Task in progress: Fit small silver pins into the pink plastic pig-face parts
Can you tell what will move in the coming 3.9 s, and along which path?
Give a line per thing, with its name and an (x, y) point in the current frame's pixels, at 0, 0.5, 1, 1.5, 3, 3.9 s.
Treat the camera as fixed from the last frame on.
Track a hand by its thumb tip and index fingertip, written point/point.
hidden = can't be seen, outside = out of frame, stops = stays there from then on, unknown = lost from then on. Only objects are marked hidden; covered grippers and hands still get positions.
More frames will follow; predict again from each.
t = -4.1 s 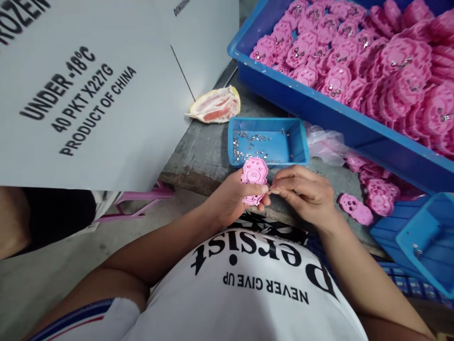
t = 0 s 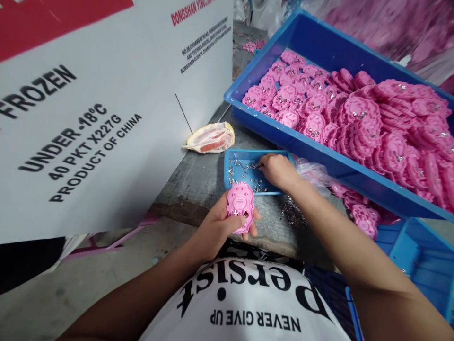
pink plastic pig-face part: (240, 207) (239, 202) (250, 189) (258, 187) (272, 193) (275, 197)
left hand: (252, 218)/(251, 201) (254, 207)/(250, 198) (276, 191)/(262, 185) (285, 192)/(269, 185) (276, 181)/(278, 183) (283, 195)/(280, 189)
right hand: (262, 166)/(260, 167) (262, 164)/(258, 166) (268, 192)/(266, 197) (282, 197)/(273, 198) (291, 194)/(289, 204) unknown

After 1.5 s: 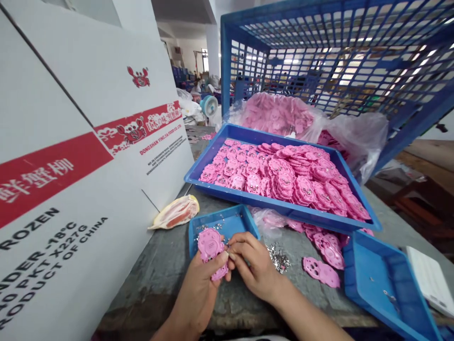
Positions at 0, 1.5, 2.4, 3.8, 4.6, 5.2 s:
pink plastic pig-face part: (212, 252) (229, 252) (232, 256) (228, 253) (217, 258) (192, 273)
left hand: (232, 249)/(225, 245) (228, 240)/(235, 240) (236, 251)/(237, 246) (242, 262)/(233, 250) (204, 238)/(228, 253) (172, 256)/(204, 272)
right hand: (234, 254)/(228, 258) (244, 248)/(247, 258) unknown

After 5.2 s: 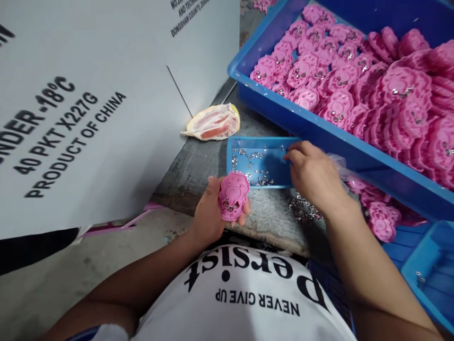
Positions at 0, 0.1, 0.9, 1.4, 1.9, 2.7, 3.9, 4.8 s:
pink plastic pig-face part: (233, 196) (233, 195) (236, 181) (248, 169) (260, 171) (261, 172) (272, 190) (271, 190)
left hand: (213, 173)/(244, 197) (212, 172)/(243, 196) (238, 170)/(246, 178) (264, 184)/(255, 170) (274, 186)/(262, 167) (277, 188)/(266, 173) (276, 176)/(285, 178) (273, 183)/(284, 177)
right hand: (291, 162)/(282, 161) (283, 165)/(276, 165) (266, 167)/(270, 168) (269, 180)/(273, 186) (272, 182)/(279, 192) (277, 189)/(281, 192) (276, 190)/(282, 202) (281, 191)/(277, 186)

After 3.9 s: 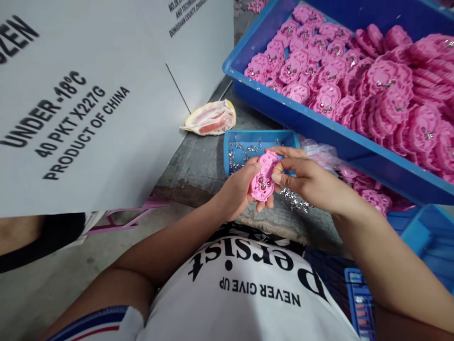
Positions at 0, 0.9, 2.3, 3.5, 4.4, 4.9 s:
pink plastic pig-face part: (265, 176) (264, 176) (288, 57) outside (306, 15) hidden
left hand: (267, 162)/(277, 165) (266, 169)/(276, 164) (283, 38)/(307, 45) (299, 21)/outside (309, 30)/(296, 17) (298, 23)/(294, 14)
right hand: (268, 175)/(275, 187) (272, 174)/(269, 172) (209, 222)/(208, 224) (217, 213)/(206, 213) (222, 211)/(204, 205) (199, 208)/(198, 209)

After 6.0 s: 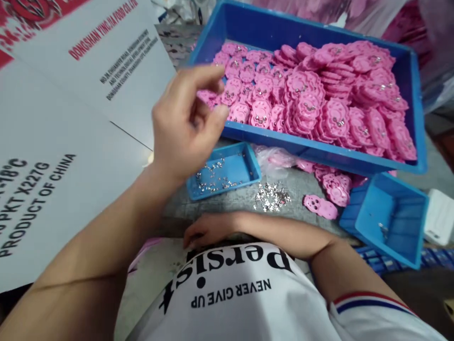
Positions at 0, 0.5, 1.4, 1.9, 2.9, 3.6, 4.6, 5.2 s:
pink plastic pig-face part: (321, 207) (309, 209) (273, 218) (242, 214) (252, 207) (242, 195) (237, 202) (237, 205)
left hand: (219, 110)/(220, 70) (229, 229)/(237, 218) (261, 215)/(269, 219) (249, 207)/(249, 209) (260, 205)/(260, 204) (258, 209)/(248, 195) (246, 216)/(243, 183) (248, 219)/(243, 191)
right hand: (191, 250)/(184, 255) (298, 197)/(296, 200) (274, 232)/(278, 218) (302, 202)/(300, 200) (282, 206)/(283, 202) (253, 208)/(259, 211) (252, 203)/(255, 209) (248, 204)/(251, 212)

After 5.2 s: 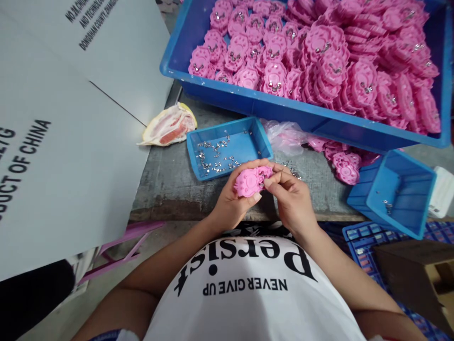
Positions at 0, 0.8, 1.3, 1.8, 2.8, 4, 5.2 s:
pink plastic pig-face part: (253, 181) (233, 183) (211, 196) (192, 179) (218, 158) (215, 155) (228, 173)
left hand: (266, 195)/(259, 166) (234, 189)/(240, 164) (221, 200)/(219, 186) (201, 181)/(203, 170) (232, 167)/(217, 149) (232, 160)/(214, 146) (225, 149)/(240, 167)
right hand: (262, 180)/(266, 189) (266, 165)/(269, 164) (225, 145)/(224, 146) (229, 140)/(229, 143) (238, 164)/(233, 166) (235, 159)/(239, 166) (234, 172)/(239, 179)

